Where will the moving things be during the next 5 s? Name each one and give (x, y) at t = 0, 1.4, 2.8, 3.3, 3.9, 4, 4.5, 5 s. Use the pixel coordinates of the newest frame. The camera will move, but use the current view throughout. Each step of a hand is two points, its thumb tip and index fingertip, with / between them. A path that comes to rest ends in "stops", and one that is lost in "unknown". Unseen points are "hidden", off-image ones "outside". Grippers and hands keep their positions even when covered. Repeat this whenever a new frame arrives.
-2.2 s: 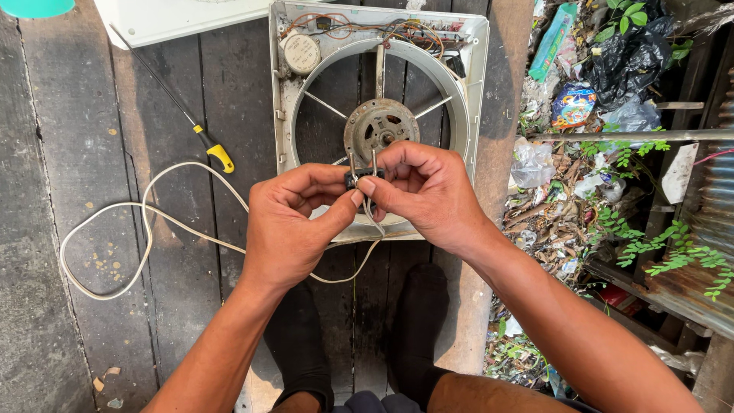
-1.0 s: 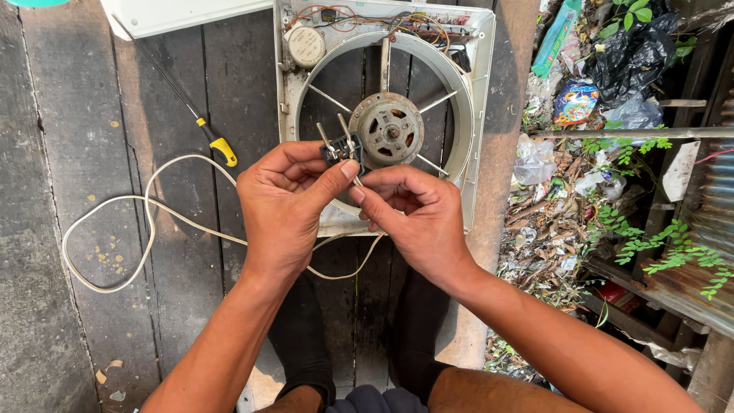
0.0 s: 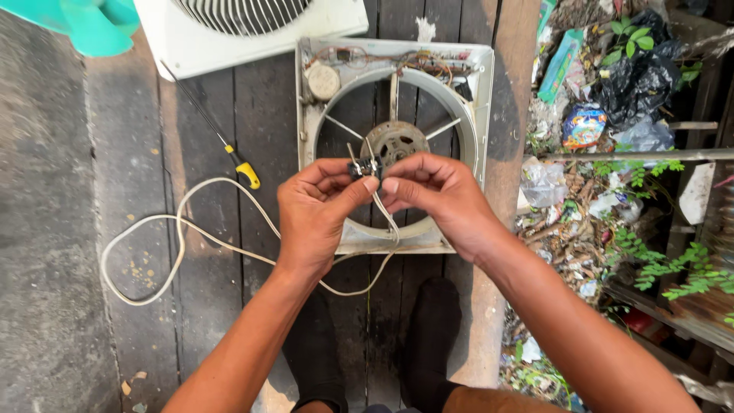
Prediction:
black two-pin plug with white cord: (365, 168) (298, 157) (159, 130) (290, 133) (384, 138) (385, 140) (383, 147) (380, 147)
black plug cover: hidden outside outside (296, 53) (458, 133) (449, 132) (403, 140) (400, 148)
left hand: (368, 184)/(361, 168) (307, 171)/(301, 157) (181, 141)/(167, 135) (303, 151)/(293, 135) (393, 153)/(381, 136) (394, 152)/(382, 136) (390, 159)/(380, 139) (393, 162)/(382, 140)
right hand: (395, 181)/(388, 178) (330, 178)/(326, 173) outside (333, 45)/(285, 14) (466, 146)/(463, 118) (448, 149)/(454, 118) (407, 166)/(415, 132) (410, 167)/(416, 135)

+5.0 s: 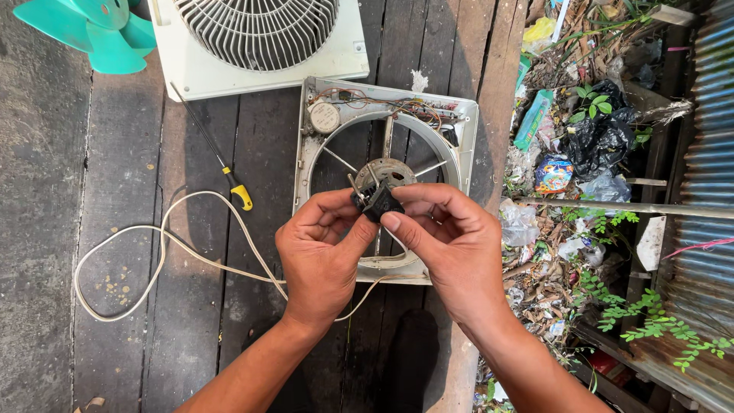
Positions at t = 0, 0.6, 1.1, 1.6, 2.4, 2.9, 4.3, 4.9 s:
black two-pin plug with white cord: (364, 201) (352, 190) (338, 188) (363, 189) (384, 201) (388, 204) (384, 201) (380, 204)
black plug cover: (382, 205) (430, 208) (425, 237) (421, 236) (412, 208) (395, 207) (390, 202) (383, 207)
left hand: (375, 216)/(366, 194) (361, 208)/(346, 174) (350, 205)/(328, 173) (366, 202)/(356, 176) (390, 218)/(377, 192) (393, 225)/(378, 202) (376, 219)/(375, 196) (379, 217)/(378, 193)
right hand: (391, 222)/(399, 192) (439, 211)/(432, 199) (372, 227)/(378, 223) (383, 219)/(396, 215) (423, 216)/(421, 195) (405, 215)/(408, 201) (399, 211)/(403, 197) (390, 223)/(388, 196)

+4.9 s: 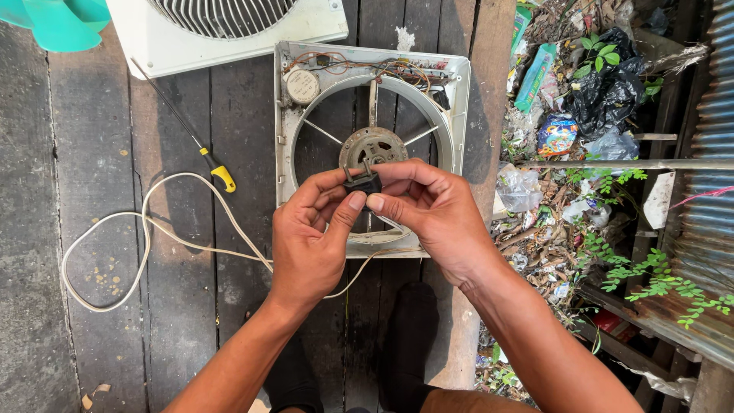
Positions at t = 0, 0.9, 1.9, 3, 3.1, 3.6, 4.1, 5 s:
black two-pin plug with white cord: (362, 184) (359, 184) (361, 192) (362, 187) (361, 185) (340, 195) (339, 196) (333, 191)
black plug cover: (365, 187) (360, 187) (361, 197) (365, 189) (365, 188) (344, 199) (343, 200) (338, 191)
left hand: (361, 198)/(360, 172) (359, 197)/(354, 176) (362, 200)/(358, 181) (372, 193)/(368, 184) (368, 191)/(366, 181) (338, 182)/(341, 178) (337, 184)/(339, 180) (334, 196)/(334, 190)
right hand: (374, 203)/(372, 174) (364, 196)/(365, 178) (367, 211)/(372, 184) (371, 206)/(371, 190) (368, 205)/(368, 192) (365, 211)/(356, 196) (358, 210)/(354, 199) (351, 205)/(345, 195)

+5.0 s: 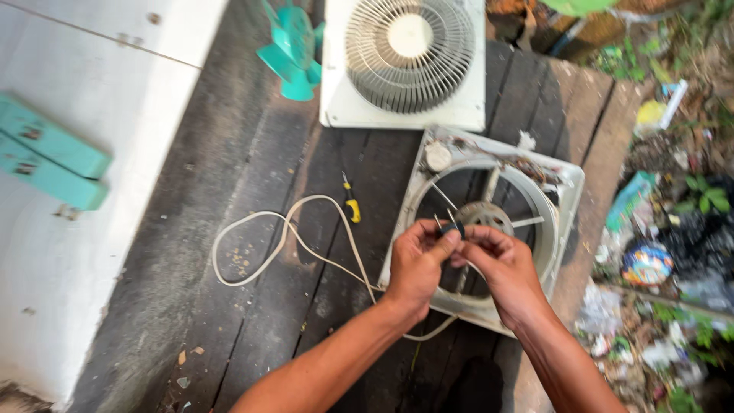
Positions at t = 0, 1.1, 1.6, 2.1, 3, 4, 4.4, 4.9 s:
black two-pin plug with white cord: (451, 231) hidden (270, 260) (358, 246) (548, 217) (519, 226) (512, 227) (511, 228)
black plug cover: (454, 232) hidden hidden hidden (548, 220) (519, 231) (513, 231) (512, 232)
small metal screw: (29, 311) (29, 311) hidden hidden (559, 209) (540, 222) (532, 222) (528, 224)
left hand: (454, 233)/(452, 230) (319, 261)/(315, 253) (282, 268)/(279, 263) (312, 252)/(309, 236) (549, 220)/(552, 207) (523, 234)/(525, 224) (514, 235)/(517, 222) (515, 237)/(517, 227)
right hand: (461, 246)/(455, 239) (92, 328)/(86, 315) (74, 330)/(76, 328) (155, 278)/(150, 275) (564, 225)/(561, 213) (539, 236)/(535, 225) (536, 236)/(527, 224) (530, 234)/(520, 229)

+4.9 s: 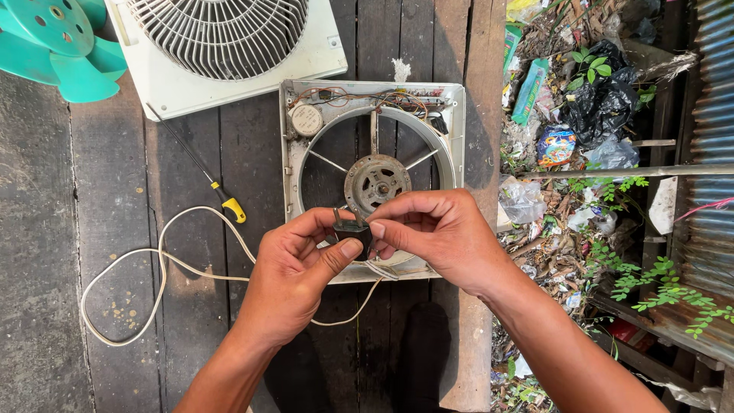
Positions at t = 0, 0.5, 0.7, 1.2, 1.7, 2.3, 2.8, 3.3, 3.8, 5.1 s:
black two-pin plug with white cord: (352, 233) (353, 233) (355, 233) (353, 235) (350, 236) (353, 235) (354, 237) (346, 230) (348, 233) (367, 197)
black plug cover: (354, 237) (356, 237) (357, 236) (355, 238) (352, 240) (355, 239) (357, 241) (349, 233) (351, 236) (369, 199)
small metal screw: (368, 223) (370, 226) (371, 224) (368, 225) (379, 222) (369, 228) (377, 230) (375, 228) (372, 227) (380, 210)
left hand: (356, 246)/(361, 226) (358, 243)/(362, 224) (357, 244)/(363, 224) (357, 245)/(362, 226) (351, 243)/(358, 225) (354, 243)/(358, 224) (358, 244)/(362, 226) (347, 235)/(351, 220) (345, 236)/(348, 227) (368, 210)/(369, 201)
right hand: (378, 229)/(369, 223) (381, 229)/(373, 219) (379, 229)/(372, 220) (377, 231)/(368, 223) (386, 222)/(383, 211) (375, 232)/(368, 227) (387, 230)/(381, 226) (376, 241)/(365, 222) (384, 235)/(379, 225) (387, 209)/(387, 206)

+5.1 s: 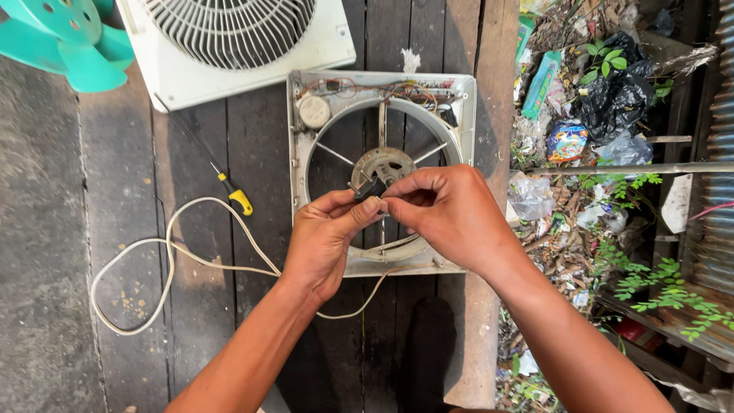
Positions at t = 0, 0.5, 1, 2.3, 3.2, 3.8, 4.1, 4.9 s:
black two-pin plug with white cord: (369, 190) (380, 165) (379, 169) (373, 173) (373, 167) (378, 171) (379, 175) (384, 182)
black plug cover: (372, 193) (382, 167) (382, 171) (375, 175) (375, 169) (380, 174) (381, 178) (387, 185)
small metal screw: (382, 204) (387, 178) (384, 182) (379, 174) (380, 174) (383, 174) (384, 176) (385, 182)
left hand: (370, 204)/(371, 194) (378, 183)/(379, 169) (378, 183)/(379, 169) (371, 178)/(376, 170) (371, 177)/(373, 169) (374, 180)/(379, 169) (374, 180)/(379, 174) (374, 186)/(378, 180)
right hand: (389, 203)/(390, 200) (396, 179)/(397, 181) (391, 175)/(399, 177) (385, 181)/(389, 171) (386, 180)/(393, 177) (391, 176)/(390, 176) (391, 173)/(390, 173) (391, 181)/(396, 179)

